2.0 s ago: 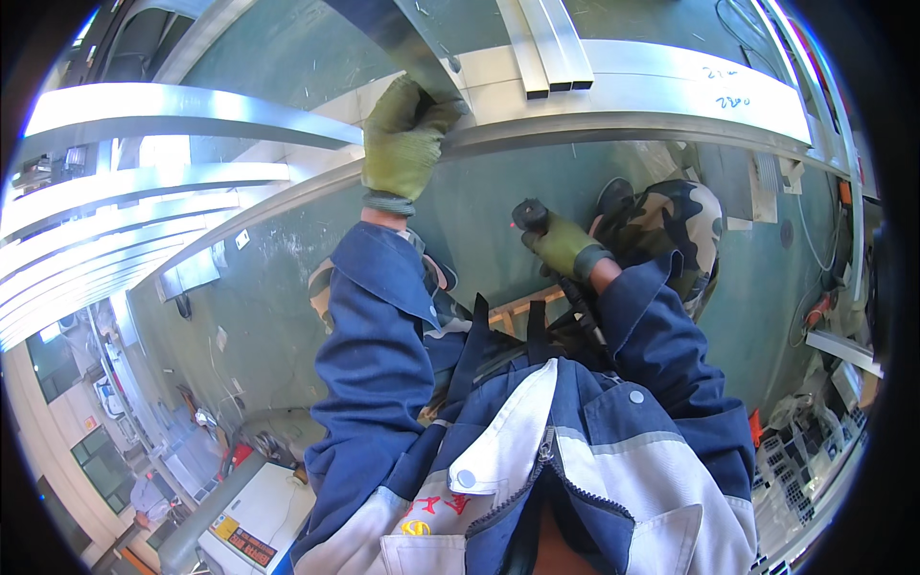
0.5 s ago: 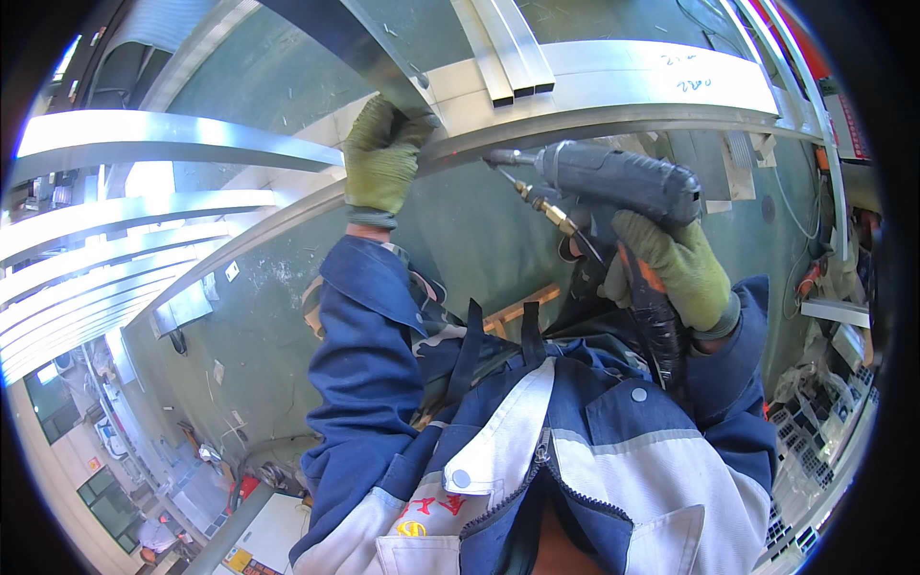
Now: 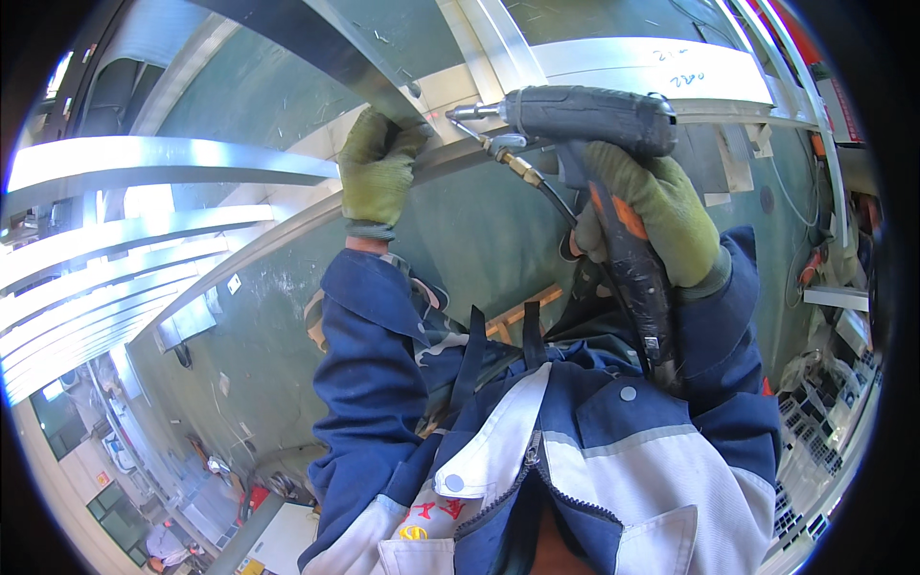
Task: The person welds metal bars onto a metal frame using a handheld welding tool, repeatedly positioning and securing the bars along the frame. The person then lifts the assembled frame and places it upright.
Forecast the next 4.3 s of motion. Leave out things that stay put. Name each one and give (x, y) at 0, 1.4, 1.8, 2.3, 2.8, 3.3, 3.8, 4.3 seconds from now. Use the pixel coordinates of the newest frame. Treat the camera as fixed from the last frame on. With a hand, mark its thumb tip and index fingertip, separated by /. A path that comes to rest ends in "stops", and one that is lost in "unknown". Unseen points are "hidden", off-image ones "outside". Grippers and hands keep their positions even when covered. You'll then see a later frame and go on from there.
handheld welding gun: (589, 137) (575, 136) (571, 138) (569, 144) (573, 153) (578, 165) (606, 203) (528, 236)
square metal bar: (316, 40) (285, 31) (285, 30) (312, 34) (319, 38) (325, 37) (352, 51) (334, 55)
left hand: (420, 129)/(411, 102) (412, 133)/(406, 105) (415, 130)/(402, 100) (408, 142)/(398, 111) (411, 142)/(400, 111) (414, 136)/(408, 111) (403, 72)/(385, 22) unknown
right hand: (604, 146)/(574, 151) (575, 151)/(546, 143) (570, 154)/(539, 138) (570, 164)/(543, 147) (574, 179)/(547, 175) (583, 190)/(552, 179) (626, 229)/(592, 196) (530, 310)/(516, 220)

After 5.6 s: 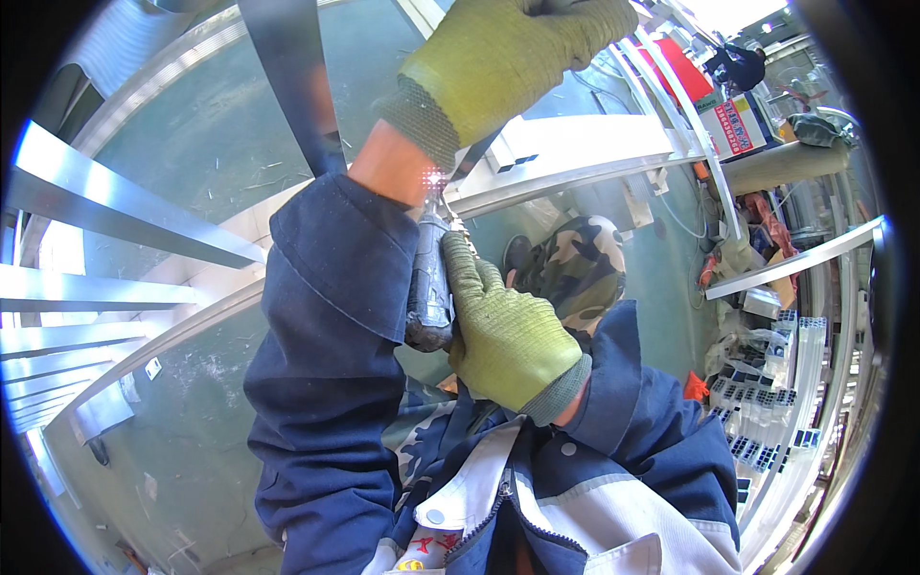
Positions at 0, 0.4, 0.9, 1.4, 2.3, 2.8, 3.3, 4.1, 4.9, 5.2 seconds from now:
handheld welding gun: (428, 285) (428, 287) (429, 293) (443, 299) (514, 278) (501, 281) (491, 284) (504, 281) stops
square metal bar: (510, 93) (513, 92) (509, 100) (515, 103) (432, 8) stops
square metal bar: (496, 151) (496, 151) (496, 151) (496, 151) (496, 151) (410, 45) (470, 43) (491, 51) (514, 44) (494, 46)
square metal bar: (515, 144) (515, 144) (515, 144) (515, 144) (515, 144) (450, 46) (537, 43) (641, 92) stops
square metal bar: (528, 139) (528, 139) (528, 139) (528, 139) (528, 139) (472, 49) (554, 46) (645, 92) stops
left hand: outside (624, 16)/(609, 12) (619, 17)/(605, 15) (607, 14)/(593, 13) (538, 175)/(520, 122) (465, 116)/(388, 80) (527, 103)/(464, 66) (519, 73)/(507, 79) (556, 149)/(549, 102) (539, 131)/(528, 85)
right hand: (457, 323)/(463, 238) (461, 332)/(460, 238) (461, 335)/(468, 247) (474, 345)/(480, 253) (513, 292)/(508, 286) (502, 293)/(493, 290) (493, 295)/(486, 284) (507, 293)/(497, 283) stops

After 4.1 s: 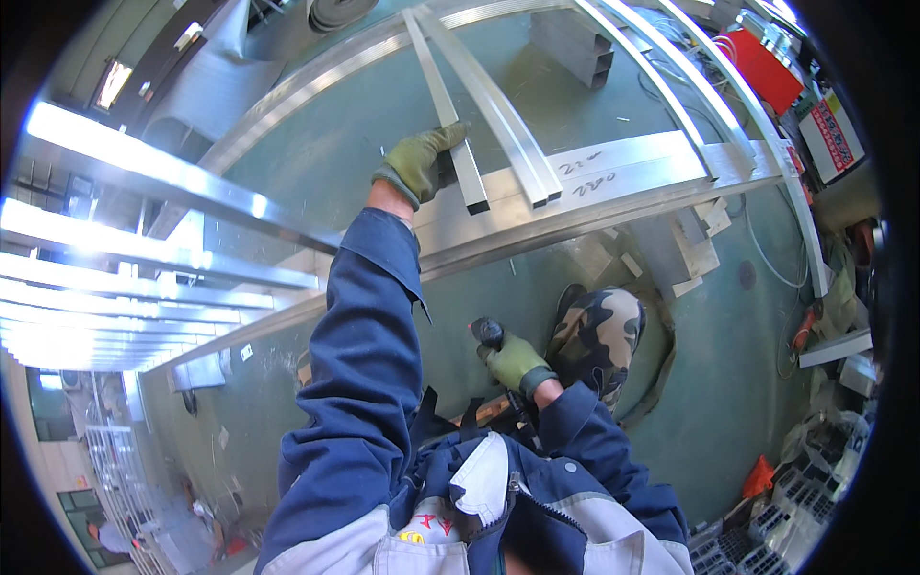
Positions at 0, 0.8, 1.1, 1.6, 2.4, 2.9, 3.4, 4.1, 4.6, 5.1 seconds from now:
square metal bar: (444, 108) (392, 122) (384, 128) (396, 132) (400, 140) (395, 138) (385, 144) (379, 143) (390, 149) (384, 143)
left hand: (464, 127)/(467, 132) (447, 219)/(434, 171) (437, 201)/(419, 157) (444, 203)/(425, 158) (445, 208)/(427, 160) (445, 206)/(427, 162) (442, 209)/(423, 162) stops

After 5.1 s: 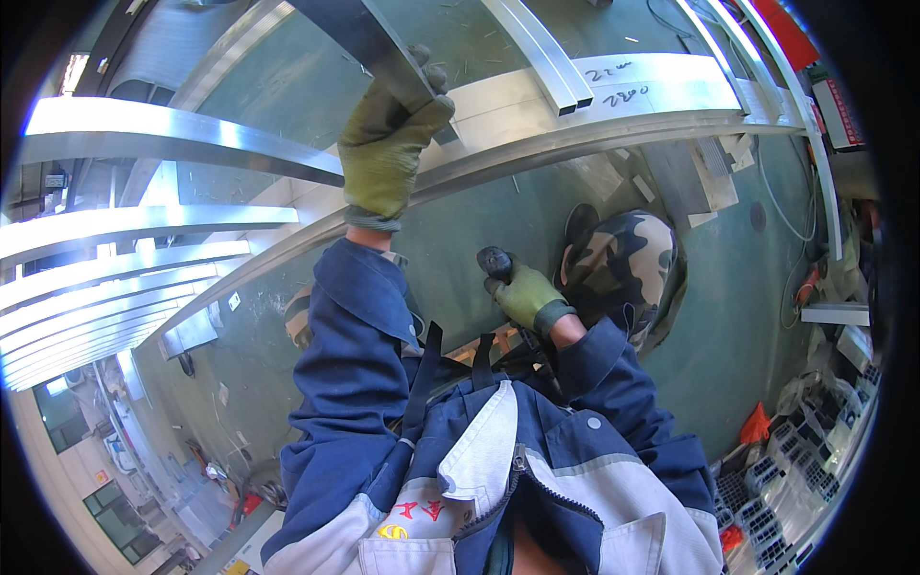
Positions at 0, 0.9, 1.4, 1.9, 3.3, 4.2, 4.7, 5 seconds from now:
handheld welding gun: (496, 264) (495, 265) (494, 266) (494, 267) (595, 165) (580, 161) (580, 166) (583, 172)
square metal bar: (369, 40) (345, 28) (329, 23) (327, 21) (302, 14) (302, 18) (321, 19) (326, 18)
right hand: (490, 281)/(498, 264) (490, 282)/(501, 261) (490, 283)/(502, 259) (490, 284)/(501, 260) (607, 180)/(578, 178) (582, 177)/(557, 167) (577, 190)/(555, 169) (581, 192)/(560, 170)

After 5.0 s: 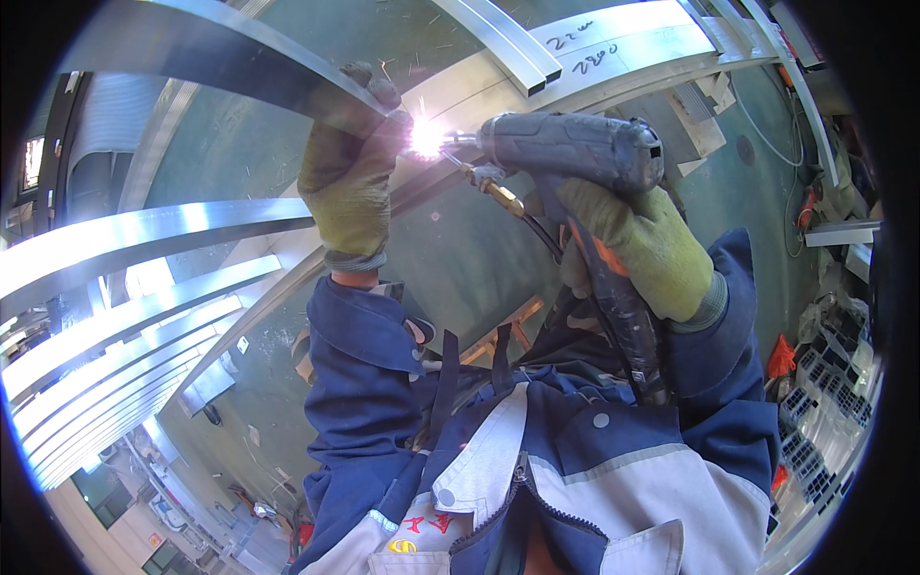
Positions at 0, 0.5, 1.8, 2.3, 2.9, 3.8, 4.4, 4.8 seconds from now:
handheld welding gun: (568, 162) (579, 175) (411, 267) (390, 268) (401, 270) (478, 285) (820, 263) hidden
sleeved welding cable: (680, 273) (680, 273) (680, 273) (680, 273) (680, 273) (680, 273) (680, 273) (773, 364)
square metal bar: (244, 57) (255, 59) (225, 44) (229, 44) (266, 19) (237, 49) hidden hidden
left hand: (401, 125)/(358, 76) (405, 125)/(367, 74) (390, 90)/(370, 36) (393, 94)/(370, 31) (405, 84)/(388, 30) (409, 69)/(386, 32) (360, 125)/(327, 77) (668, 420)/(698, 357)
right hand: (571, 189)/(542, 163) (583, 207)/(556, 175) (439, 319)/(434, 213) (426, 318)/(421, 214) (424, 320)/(429, 218) (503, 335)/(519, 239) (801, 305)/(795, 256) unknown

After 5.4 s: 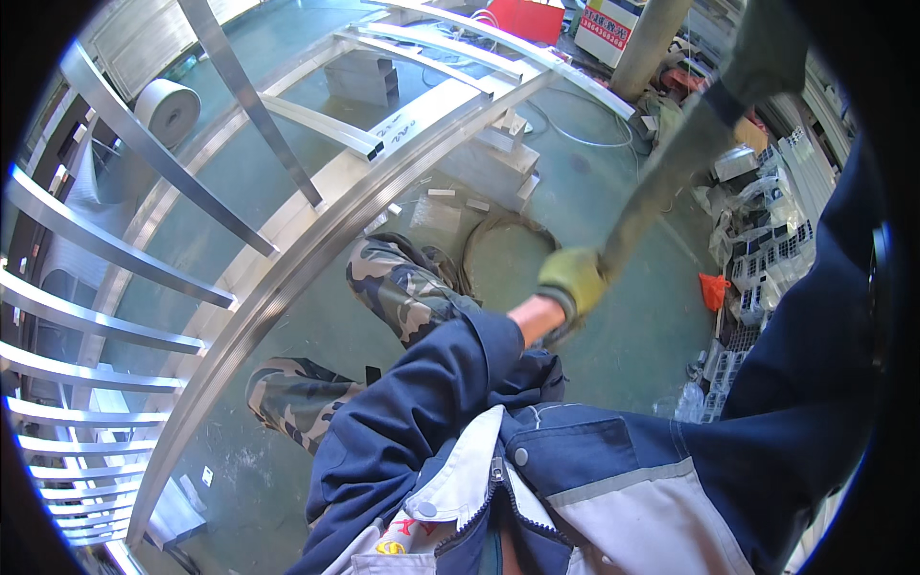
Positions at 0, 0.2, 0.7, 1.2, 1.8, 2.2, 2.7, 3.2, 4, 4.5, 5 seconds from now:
handheld welding gun: hidden hidden hidden outside (494, 64) (409, 72) (368, 104) (392, 114) (380, 118) (392, 112) (394, 110)
sleeved welding cable: (632, 223) (554, 142) (467, 42) (463, 234) (455, 355) (480, 378) (421, 229) (433, 256) (442, 245) (437, 260) (435, 275)
square metal bar: (323, 128) (323, 128) (323, 128) (323, 128) (323, 128) (323, 128) (323, 128) (276, 140) (292, 133) (279, 127) (275, 120)
left hand: (605, 269)/(592, 264) (554, 167)/(539, 160) (421, 102)/(411, 91) (414, 274)/(412, 254) (429, 393)/(419, 390) (460, 407)/(455, 401) (419, 324)/(420, 310) (286, 167)/(266, 178) (290, 170)/(285, 177) (280, 156)/(272, 154) (291, 157)/(272, 142)
right hand: (766, 106)/(761, 102) (767, 123)/(761, 119) (641, 100)/(636, 98) outside (508, 64)/(485, 68) (426, 71)/(407, 77) (377, 101)/(363, 115) (392, 115)/(387, 124) (381, 124)/(377, 133) (393, 117)/(389, 126) (394, 106)/(385, 128)

